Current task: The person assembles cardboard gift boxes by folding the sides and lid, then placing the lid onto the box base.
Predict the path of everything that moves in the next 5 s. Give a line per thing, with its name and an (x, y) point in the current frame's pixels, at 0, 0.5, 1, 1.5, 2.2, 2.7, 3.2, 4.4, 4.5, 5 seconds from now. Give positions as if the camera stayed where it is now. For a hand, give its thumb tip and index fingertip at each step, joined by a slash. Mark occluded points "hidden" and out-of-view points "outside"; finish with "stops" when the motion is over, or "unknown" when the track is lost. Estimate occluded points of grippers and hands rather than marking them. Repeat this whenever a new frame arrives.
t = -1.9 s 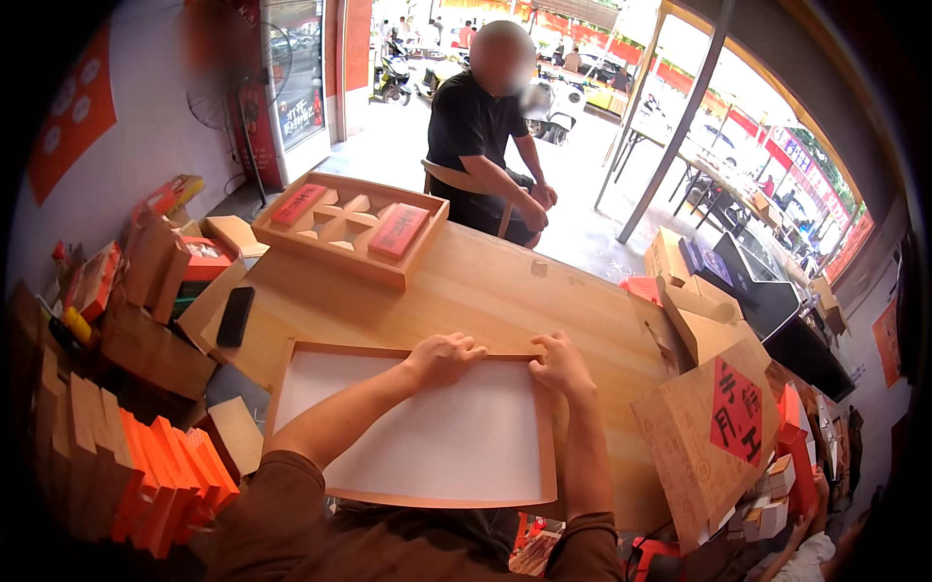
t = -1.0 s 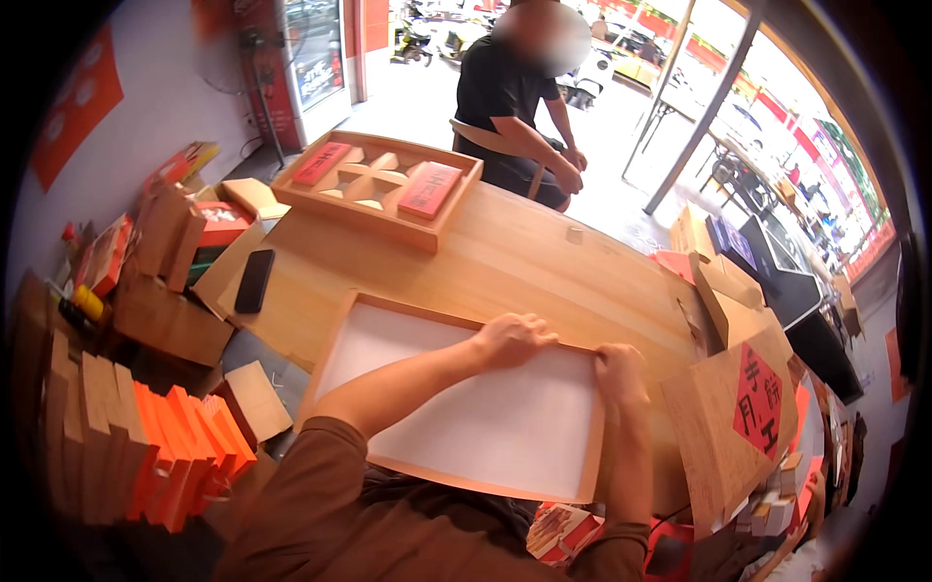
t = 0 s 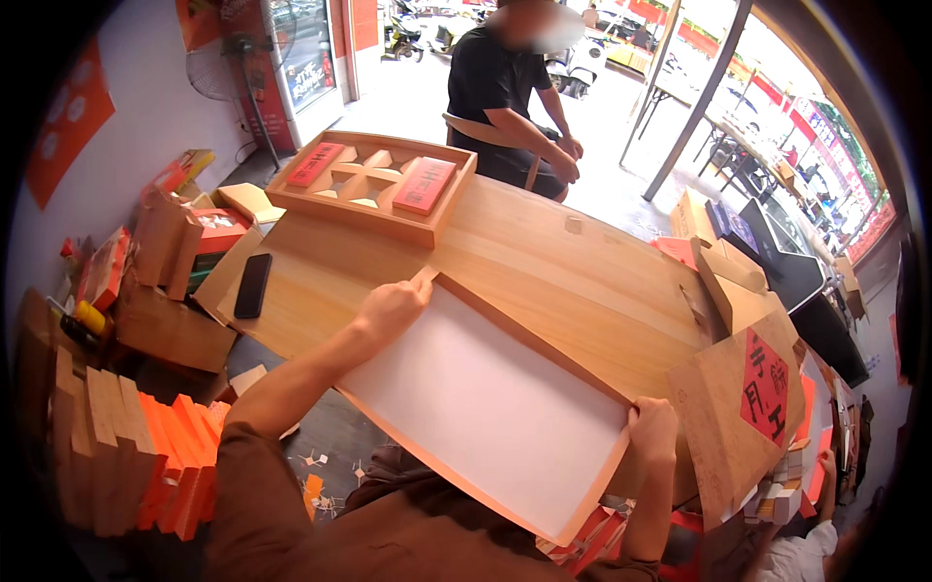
cardboard box lid with white inside and red diamond label: (488, 403) (511, 406) (523, 398) (503, 392) (518, 395) (518, 399) (523, 398) (517, 367) (519, 357) (513, 336)
cardboard box base with dividers and red packets: (373, 182) (373, 182) (373, 182) (373, 182) (373, 182) (373, 182) (373, 182) (391, 210) (409, 234) (411, 254)
left hand: (408, 297)/(421, 279) (505, 274)/(515, 266) (540, 261)/(539, 263) (554, 267)/(553, 268) (547, 271)/(558, 263) (491, 263)/(499, 258) (478, 315)/(492, 291) (453, 293)/(461, 269) (473, 325)/(483, 308) (350, 283)/(342, 260)
right hand: (635, 409)/(637, 409) (626, 474)/(632, 478) (604, 466)/(615, 475) (576, 308)/(585, 292) (601, 297)/(606, 294) (614, 306)/(617, 301) (622, 306)/(626, 303) (631, 288)/(627, 284) (638, 280)/(633, 281) (642, 275)/(637, 280)

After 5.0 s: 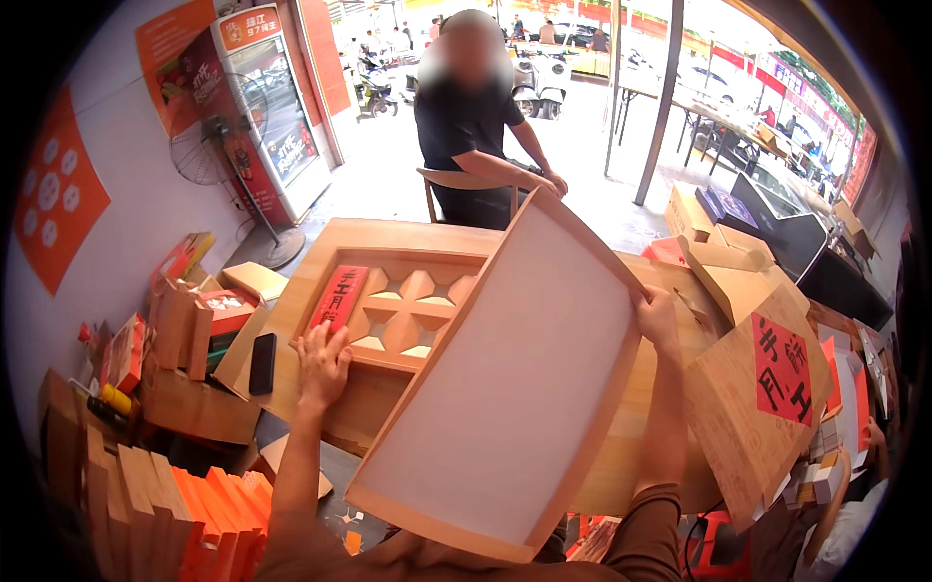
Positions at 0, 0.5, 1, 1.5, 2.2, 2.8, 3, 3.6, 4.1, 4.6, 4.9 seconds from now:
cardboard box lid with white inside and red diamond label: (517, 375) (505, 361) (487, 380) (496, 379) (744, 369) (643, 353) (550, 319) (438, 323) (432, 321) (446, 329) (474, 327)
cardboard box base with dividers and red packets: (408, 313) (398, 326) (378, 317) (338, 313) (287, 381) (287, 381) (287, 381) (287, 381) (287, 381) (287, 381) (485, 309)
left hand: (351, 349)/(342, 329) (411, 399)/(401, 370) (441, 446)/(441, 414) (483, 397)/(489, 359) (560, 319)/(564, 291) (450, 365)/(463, 349) (411, 361)/(418, 351) (329, 318)/(336, 323) (342, 282)/(345, 289) (362, 280)/(359, 291) (372, 313)/(369, 329)
right hand: (634, 290)/(631, 295) (633, 288)/(630, 292) (615, 309)/(611, 320) (610, 340)/(606, 348) (592, 404)/(582, 419) (562, 480)/(538, 498) (554, 478)/(524, 481) (387, 482)/(391, 481) (319, 419)/(313, 427) (324, 408)/(315, 414) (408, 453)/(400, 464)

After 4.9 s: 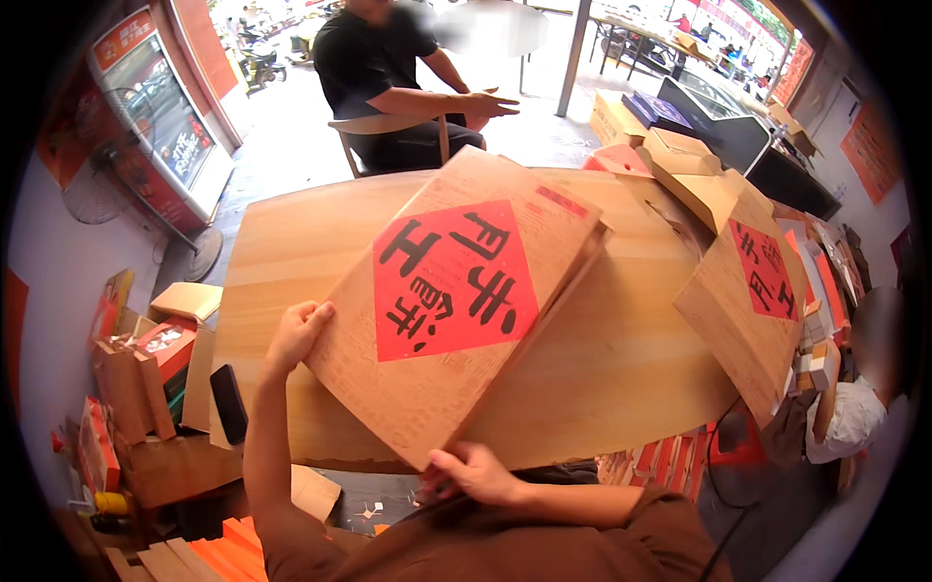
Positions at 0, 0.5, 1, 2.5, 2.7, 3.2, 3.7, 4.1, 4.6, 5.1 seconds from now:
cardboard box lid with white inside and red diamond label: (451, 288) (486, 288) (483, 285) (464, 321) (465, 326) (469, 327) (485, 309) (498, 280) (491, 284) (490, 284)
cardboard box base with dividers and red packets: (561, 298) (667, 295) hidden hidden hidden hidden hidden hidden hidden hidden
left hand: (328, 305)/(329, 324) (361, 309)/(338, 340) (367, 302)/(338, 329) (310, 264)/(306, 263) (306, 278)/(308, 276) (313, 265)/(314, 271) (319, 293)/(320, 273) (341, 295)/(346, 297) (334, 297)/(340, 292) (331, 298)/(338, 292)
right hand: (431, 453)/(423, 464) (487, 442)/(470, 449) (542, 391)/(541, 398) (622, 350)/(626, 321) (622, 354)/(627, 324) (623, 365)/(630, 332) (642, 310)/(637, 295) (650, 225)/(630, 222) (643, 227)/(638, 219) (634, 235)/(633, 229)

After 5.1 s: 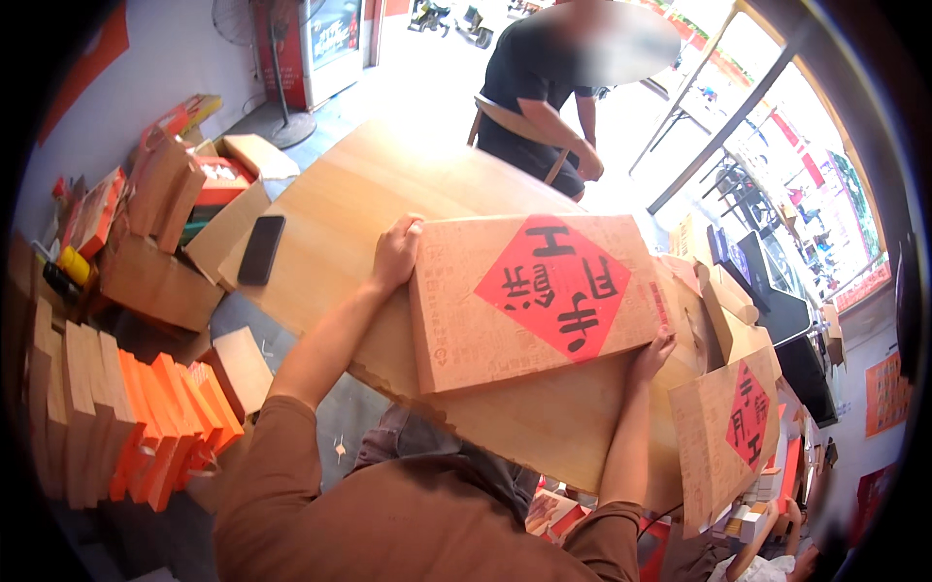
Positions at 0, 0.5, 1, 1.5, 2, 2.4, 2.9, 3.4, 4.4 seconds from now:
cardboard box lid with white inside and red diamond label: (542, 294) (525, 270) (553, 314) (603, 418) (594, 395) (553, 347) (568, 345) (556, 350) (556, 346)
left hand: (415, 223)/(421, 223) (387, 210)/(394, 210) (373, 272)/(377, 249) (488, 529)/(510, 528) (511, 531)/(542, 533) (548, 486)/(556, 480) (525, 478)/(550, 455) (460, 419)/(457, 412) (473, 414)/(464, 414)
right hand: (665, 327)/(666, 323) (643, 312)/(646, 310) (668, 347)/(662, 334) (674, 361)/(658, 343) (682, 393)/(657, 365) (616, 390)/(611, 379) (578, 480)/(587, 450) (550, 477)/(563, 465) (549, 464)/(559, 471)

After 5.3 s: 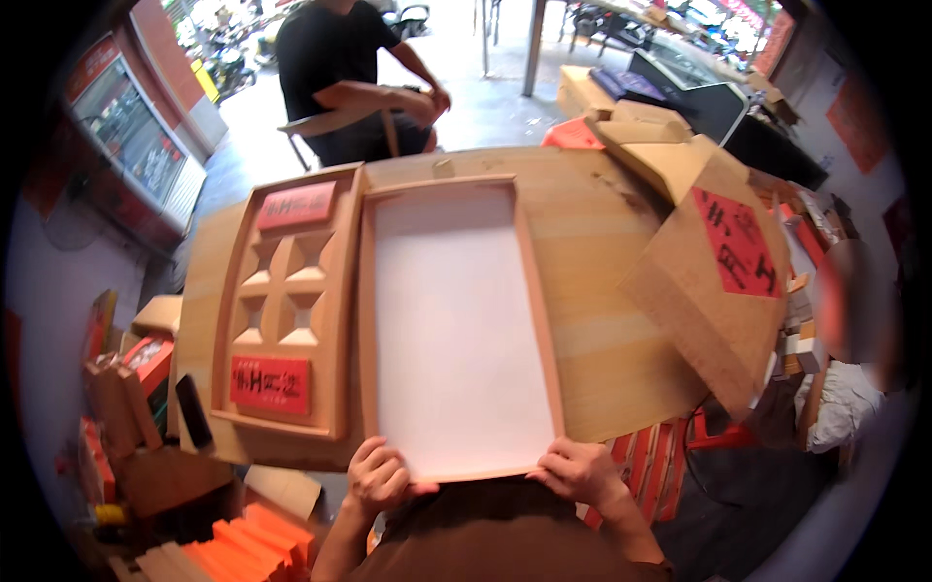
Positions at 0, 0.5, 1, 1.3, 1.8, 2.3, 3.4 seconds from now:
cardboard box lid with white inside and red diamond label: (459, 332) (483, 365) (473, 349) (473, 354) (470, 383) stops
left hand: (438, 485)/(395, 483) (438, 511)/(403, 511) (448, 501)/(414, 505) (431, 512)/(414, 513) (419, 315)/(408, 278) (380, 310)/(375, 273) (393, 236)/(387, 233)
right hand: (535, 475)/(546, 467) (551, 303)/(555, 285) (522, 471)/(518, 443) (517, 510)/(516, 499) (526, 534)/(523, 529) (526, 525)/(526, 519) (519, 536)/(515, 528)

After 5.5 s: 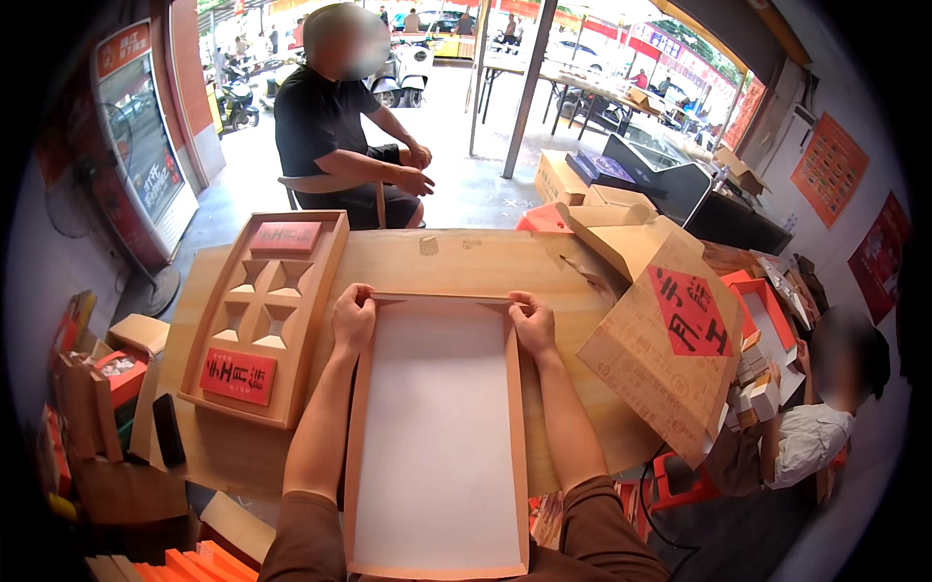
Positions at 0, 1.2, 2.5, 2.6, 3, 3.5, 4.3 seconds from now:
left hand: (369, 298)/(372, 291) (372, 304)/(372, 300) (370, 304)/(375, 299) (371, 303)/(376, 299) (387, 310)/(383, 311) (376, 308)/(381, 306) (369, 307)/(375, 307)
right hand: (511, 305)/(511, 295) (506, 309)/(508, 307) (509, 312)/(508, 308) (508, 312)/(508, 309) (497, 318)/(506, 320) (501, 317)/(500, 315) (506, 317)/(498, 316)

